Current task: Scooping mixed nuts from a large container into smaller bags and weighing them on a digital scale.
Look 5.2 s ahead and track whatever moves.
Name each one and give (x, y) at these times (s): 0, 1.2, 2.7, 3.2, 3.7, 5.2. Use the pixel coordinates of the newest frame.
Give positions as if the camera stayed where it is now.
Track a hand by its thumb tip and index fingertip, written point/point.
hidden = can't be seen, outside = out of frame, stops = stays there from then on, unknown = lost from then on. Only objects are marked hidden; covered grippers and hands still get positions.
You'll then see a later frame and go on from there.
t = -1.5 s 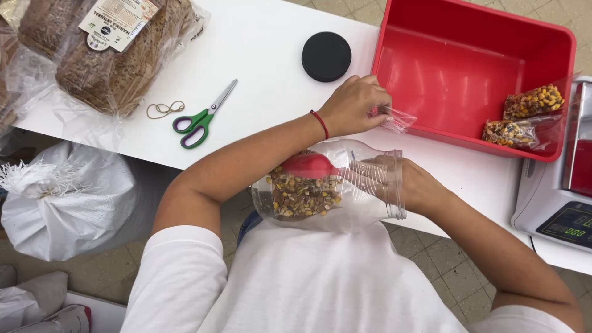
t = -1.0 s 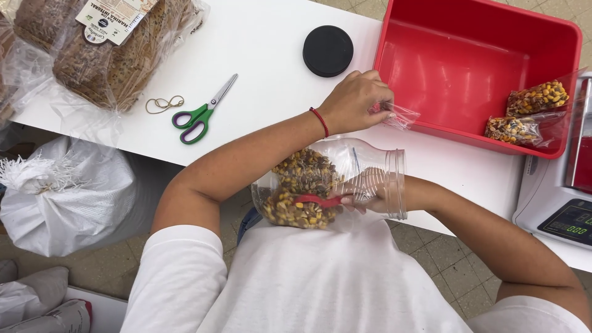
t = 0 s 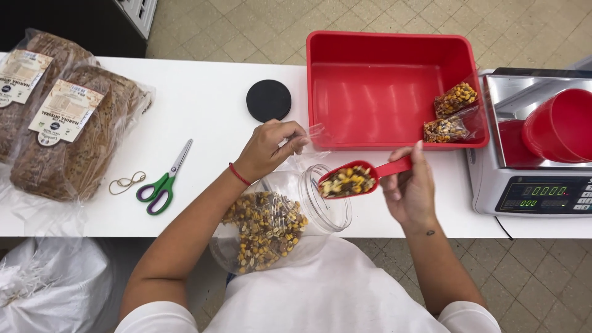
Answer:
red plastic scoop: (359, 177) (278, 109) (276, 237) (309, 221) (359, 183) (276, 225)
small clear plastic bag: (313, 136) (265, 127) (315, 133) (307, 130) (301, 134) (300, 131)
left hand: (309, 138)/(305, 146) (294, 124)/(269, 103) (323, 160)/(318, 122) (314, 155)/(310, 124) (311, 158)/(306, 122) (315, 159)/(298, 133)
right hand: (424, 146)/(393, 157) (266, 89)/(250, 77) (296, 234)/(286, 233) (333, 217)/(326, 210) (396, 153)/(381, 168) (307, 219)/(293, 221)

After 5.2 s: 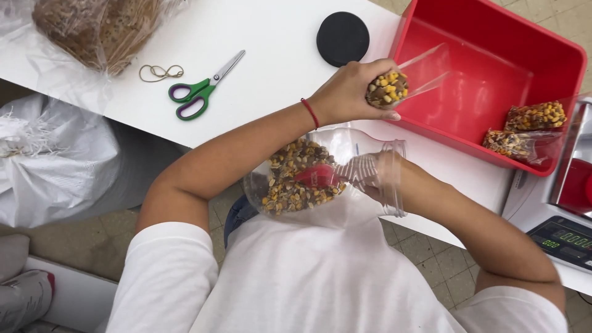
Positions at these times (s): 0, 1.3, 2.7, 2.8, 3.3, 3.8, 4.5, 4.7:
clear plastic jar of mixed nuts: (324, 178) (324, 173) (324, 178) (321, 179) (358, 190) (445, 268) (591, 307) outside
red plastic scoop: (322, 176) (440, 156) (441, 101) (465, 103) outside outside outside outside
small clear plastic bag: (398, 85) (387, 95) (395, 93) (409, 93) outside outside outside outside
left hand: (400, 123)/(394, 87) (391, 123)/(401, 84) (398, 132)/(404, 86) (392, 141)/(407, 82) (362, 189)/(383, 176) (476, 298)/(465, 244) outside outside
right hand: (357, 182)/(342, 179) (509, 143)/(483, 153) (435, 109)/(425, 93) (456, 105)/(447, 91) outside outside outside outside

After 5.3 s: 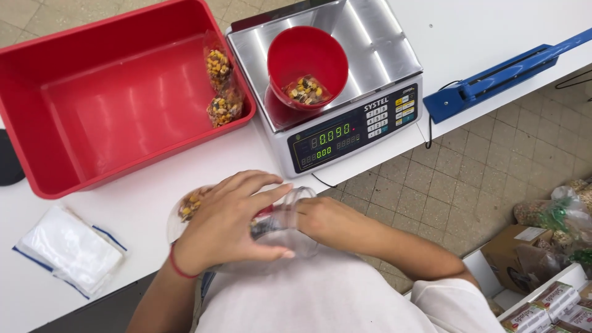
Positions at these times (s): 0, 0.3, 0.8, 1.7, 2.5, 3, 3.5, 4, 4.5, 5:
clear plastic jar of mixed nuts: (245, 225) (238, 224) (236, 195) (234, 184) (234, 184) (234, 184) (234, 184) (234, 184) (236, 197) (246, 201)
red plastic scoop: (265, 211) (273, 201) (286, 186) (390, 125) (356, 77) (466, 179) (560, 249) (323, 180) (314, 181) (307, 182)
left hand: (290, 255)/(293, 190) (292, 257)/(289, 191) (253, 233)/(218, 165) (290, 124)/(293, 101) (300, 92)/(305, 94) (258, 115)/(262, 85) (99, 164)/(91, 117) (200, 256)/(201, 121) (292, 229)/(260, 134) (312, 229)/(309, 139)
right hand: (296, 229)/(269, 219) (265, 245)/(259, 248) (312, 158)/(316, 157) (442, 116)/(463, 115) (386, 55)/(403, 47) (540, 177)/(560, 167) (571, 216)/(572, 210) (379, 196)/(372, 185) (261, 216)/(238, 212) (269, 198)/(262, 187)

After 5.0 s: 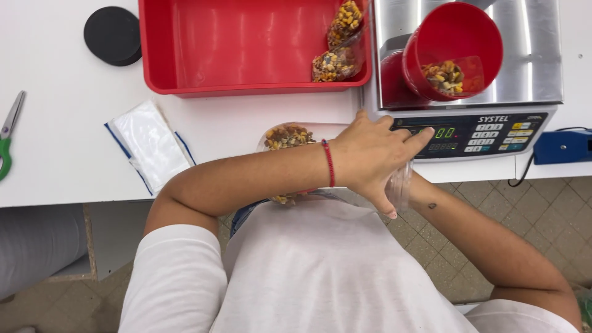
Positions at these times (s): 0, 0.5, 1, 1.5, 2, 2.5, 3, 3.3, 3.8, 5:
clear plastic jar of mixed nuts: (331, 165) (335, 157) (331, 152) (319, 153) stops
red plastic scoop: (407, 169) (395, 167) (517, 146) (565, 137) (519, 104) (520, 104) (571, 137) outside outside outside
left hand: (393, 217)/(430, 128) (378, 210)/(403, 94) (323, 192)/(353, 81) (437, 81)/(451, 77) (450, 81)/(441, 79) (450, 79)/(444, 79) (385, 95)/(397, 70) (327, 209)/(370, 92) (287, 104)/(288, 72) (412, 91)/(483, 4)
right hand: (357, 170)/(353, 157) (439, 153)/(433, 150) outside/(580, 162) outside (575, 139)/(568, 126) (573, 134)/(569, 125) outside outside outside outside

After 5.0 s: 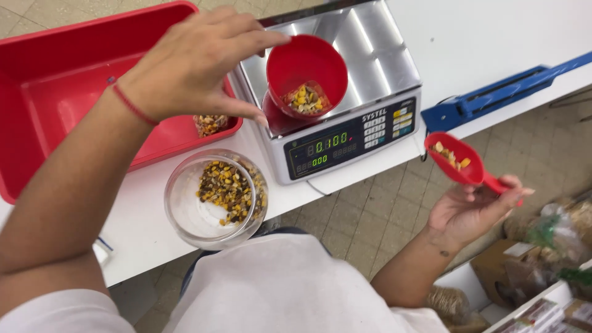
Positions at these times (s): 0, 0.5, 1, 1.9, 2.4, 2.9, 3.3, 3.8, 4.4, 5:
red plastic scoop: (464, 165) (450, 153) (437, 135) (433, 144) (405, 146) (410, 153) (403, 154) (345, 167) (265, 172) (279, 174)
small clear plastic bag: (306, 98) (310, 101) (289, 93) (214, 78) (189, 72) (199, 51) (198, 43) (197, 49) stops
left hand: (265, 123)/(284, 40) (314, 96)/(306, 89) (304, 127)/(313, 85) unknown
right hand: (519, 195)/(504, 181) (503, 175)/(486, 166) (496, 153)/(477, 144) (494, 163)/(473, 155) (471, 158)/(450, 152) (474, 166)/(455, 163) (464, 164)/(449, 161) (403, 149)/(382, 148) (299, 144)/(292, 146) (316, 151)/(311, 152)

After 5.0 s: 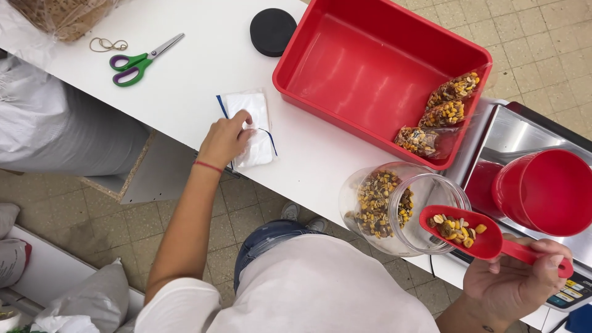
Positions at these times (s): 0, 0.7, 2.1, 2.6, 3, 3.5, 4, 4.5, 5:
red plastic scoop: (478, 236) (480, 230) (485, 231) (493, 233) (487, 227) (488, 228) (495, 205) (456, 193) (420, 180)
small clear plastic bag: hidden (255, 133) (292, 125) (319, 164) (324, 176) (331, 177) (340, 170) (464, 153) (450, 142)
left hand: (253, 132)/(249, 130) (249, 128)/(251, 129) (275, 110)/(279, 119) (314, 133)/(323, 137) (332, 163)/(330, 167) (337, 157)/(332, 161) (354, 151)/(343, 155) (478, 148)/(461, 156) (436, 155)/(449, 136)
right hand: (553, 258)/(534, 251) (560, 259)/(543, 253) (557, 252)/(536, 245) (560, 254)/(542, 250) (558, 248)/(538, 241) (558, 251)/(536, 245) (522, 235)/(524, 235) (510, 199)/(508, 177) (470, 160)/(465, 156)

